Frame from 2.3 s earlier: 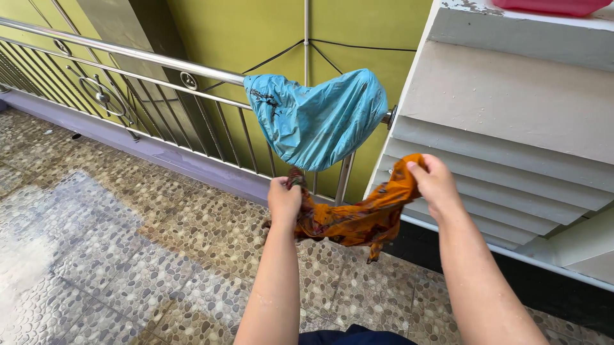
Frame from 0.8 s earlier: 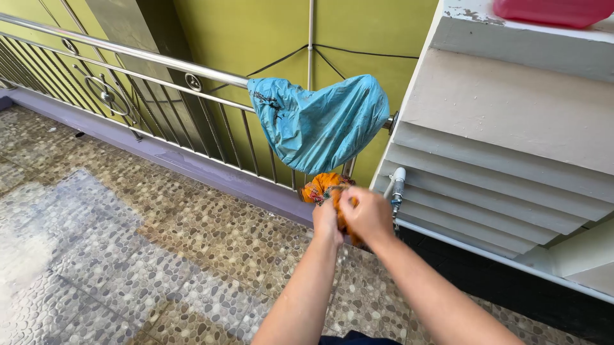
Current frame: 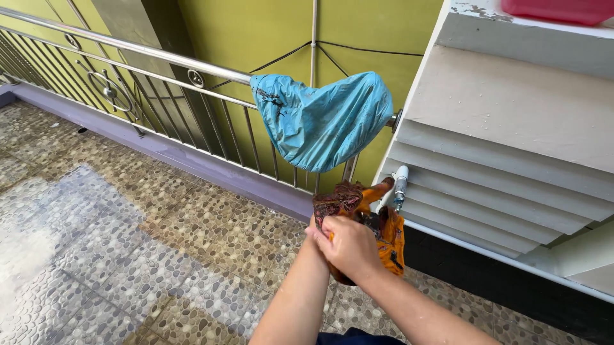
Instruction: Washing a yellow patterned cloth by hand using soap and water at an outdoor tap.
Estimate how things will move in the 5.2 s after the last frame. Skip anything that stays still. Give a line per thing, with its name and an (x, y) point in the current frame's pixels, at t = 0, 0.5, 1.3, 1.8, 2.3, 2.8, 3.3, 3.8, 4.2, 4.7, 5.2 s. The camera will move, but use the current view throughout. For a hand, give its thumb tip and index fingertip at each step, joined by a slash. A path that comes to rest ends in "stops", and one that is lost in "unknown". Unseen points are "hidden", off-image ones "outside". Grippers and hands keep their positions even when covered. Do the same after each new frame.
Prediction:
orange-yellow patterned cloth: (365, 218) (365, 250) (340, 218) (354, 231) (346, 230) (362, 241) (348, 241) (340, 217) (356, 235) (329, 229) (339, 237)
left hand: (337, 195)/(347, 199) (350, 179)/(356, 185) (337, 194)/(345, 201) (323, 206)/(336, 212) (328, 188)/(346, 189) (342, 197)/(347, 203) (334, 177)/(346, 182) (299, 170)/(313, 175) (341, 208)/(350, 209) (346, 202)/(356, 202) (361, 220)/(362, 219)
right hand: (317, 225)/(335, 230) (363, 192)/(360, 185) (350, 184)/(358, 191) (301, 239)/(315, 238) (346, 196)/(343, 189) (322, 219)/(336, 228) (359, 200)/(361, 183) (379, 186)/(382, 178) (329, 240)/(325, 229) (354, 206)/(349, 202) (360, 210)/(350, 212)

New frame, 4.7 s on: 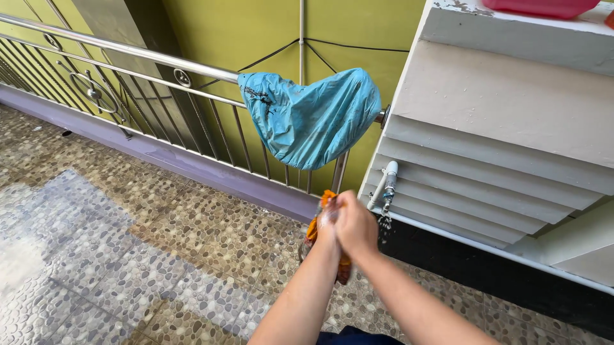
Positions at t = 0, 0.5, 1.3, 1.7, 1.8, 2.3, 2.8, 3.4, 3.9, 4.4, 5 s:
orange-yellow patterned cloth: (324, 230) (335, 237) (356, 231) (358, 246) (372, 242) (353, 239) (347, 224) (354, 233) (347, 238) (351, 253) (354, 250)
left hand: (341, 201)/(351, 201) (356, 219)/(357, 218) (336, 214)/(342, 210) (321, 199)/(346, 209) (321, 200)/(340, 211) (327, 189)/(343, 191) (335, 218)/(343, 225) (352, 205)/(366, 214) (333, 203)/(337, 201) (327, 206)/(342, 211) (345, 193)/(364, 198)
right hand: (348, 205)/(343, 202) (354, 209)/(344, 212) (345, 198)/(343, 210) (329, 223)/(337, 220) (316, 239)/(334, 239) (347, 197)/(350, 179) (321, 229)/(339, 236) (359, 207)/(356, 199) (344, 204)/(342, 206) (330, 228)/(332, 228) (341, 200)/(346, 192)

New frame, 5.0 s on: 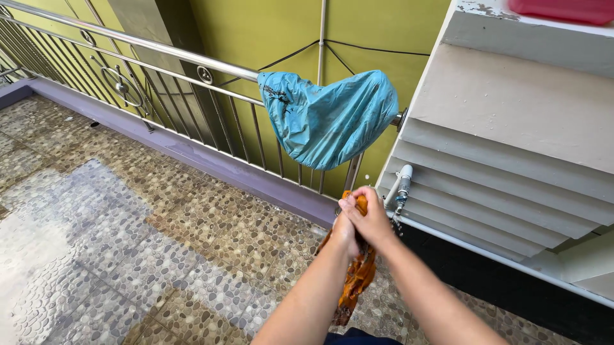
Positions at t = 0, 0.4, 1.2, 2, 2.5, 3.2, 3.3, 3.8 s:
orange-yellow patterned cloth: (357, 257) (361, 260) (352, 233) (424, 246) (420, 268) (437, 235) (439, 238) (440, 241)
left hand: (350, 200)/(370, 206) (361, 199)/(367, 206) (314, 178)/(307, 170) (409, 219)/(400, 205) (445, 207)/(433, 199) (392, 225)/(398, 224) (405, 207)/(412, 207) (434, 213)/(427, 208)
right hand: (346, 206)/(352, 198) (367, 189)/(366, 201) (383, 188)/(377, 190) (430, 200)/(421, 193) (434, 227)/(420, 202) (478, 180)/(472, 172) (465, 201)/(462, 183) (474, 192)/(465, 184)

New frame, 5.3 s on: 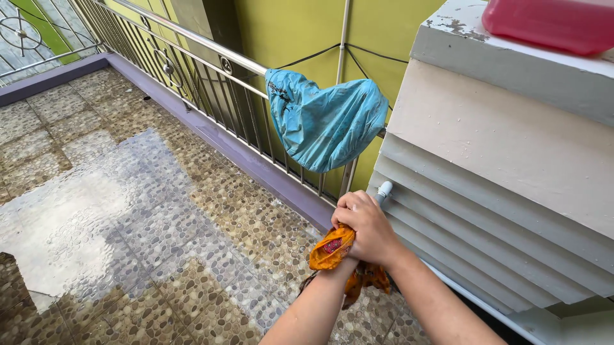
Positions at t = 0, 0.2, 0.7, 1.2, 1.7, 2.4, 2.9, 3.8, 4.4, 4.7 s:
orange-yellow patterned cloth: (343, 257) (353, 258) (339, 213) (356, 229) (330, 226) (359, 223) (348, 222) (354, 203) (348, 227) (347, 245)
left hand: (348, 217)/(349, 205) (344, 221)/(351, 215) (366, 185)/(374, 204) (375, 227)/(371, 203) (366, 203)/(365, 194) (382, 239)/(361, 202) (377, 215)/(375, 197) (384, 237)/(379, 220) (334, 184)/(347, 189) (323, 203)/(358, 215)
right hand: (334, 235)/(334, 224) (336, 226)/(346, 221) (341, 253)/(354, 207) (353, 189)/(355, 175) (341, 245)/(347, 193) (361, 196)/(366, 178) (362, 242)/(365, 181) (356, 196)/(364, 180) (366, 216)/(358, 207) (356, 215)/(350, 202)

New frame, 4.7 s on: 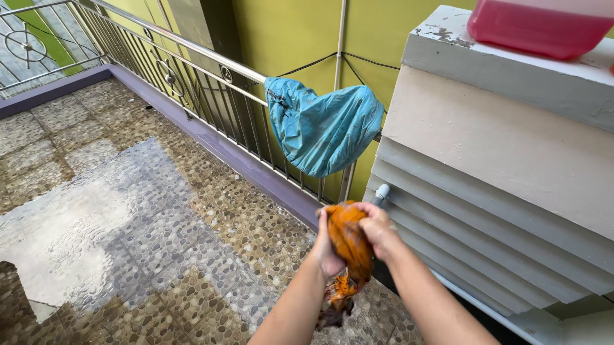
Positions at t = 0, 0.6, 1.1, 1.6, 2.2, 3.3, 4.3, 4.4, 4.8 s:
orange-yellow patterned cloth: (347, 251) (358, 247) (354, 267) (351, 246) (346, 263) (339, 251) (355, 273) (344, 275) (316, 255)
left hand: (323, 209)/(358, 221) (333, 205)/(348, 206) (343, 221)/(358, 225) (359, 226)/(353, 206) (337, 244)/(332, 234) (335, 247)/(335, 233) (351, 263)/(353, 259) (346, 258)/(343, 256) (318, 237)/(316, 246)
right hand: (355, 221)/(349, 208) (367, 207)/(358, 211) (340, 217)/(352, 220) (353, 213)/(352, 208) (373, 229)/(374, 240) (362, 229)/(369, 234) (375, 272)/(374, 264) (366, 268)/(366, 262) (343, 258)/(340, 252)

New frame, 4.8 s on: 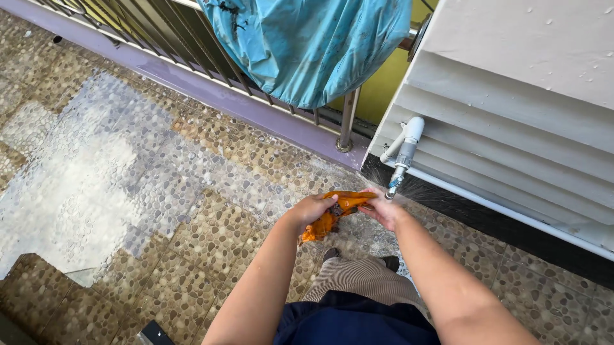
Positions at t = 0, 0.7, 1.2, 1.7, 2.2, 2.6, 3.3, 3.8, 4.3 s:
orange-yellow patterned cloth: (336, 209) (393, 212) (409, 218) (367, 208) (392, 203) (410, 214) (378, 196) (351, 188) (356, 192)
left hand: (338, 198)/(335, 203) (367, 213)/(361, 200) (398, 204)/(401, 210) (341, 175)/(341, 179) (366, 192)/(362, 189) (373, 190)/(371, 183) (373, 183)/(370, 167) (327, 158)/(328, 140) (354, 192)/(358, 173)
right hand: (366, 200)/(361, 192) (414, 224)/(411, 214) (423, 219)/(420, 212) (423, 209)/(423, 203) (437, 204)/(432, 195) (451, 220)/(447, 206) (452, 198)/(451, 188) (377, 204)/(380, 200) (399, 194)/(393, 194)

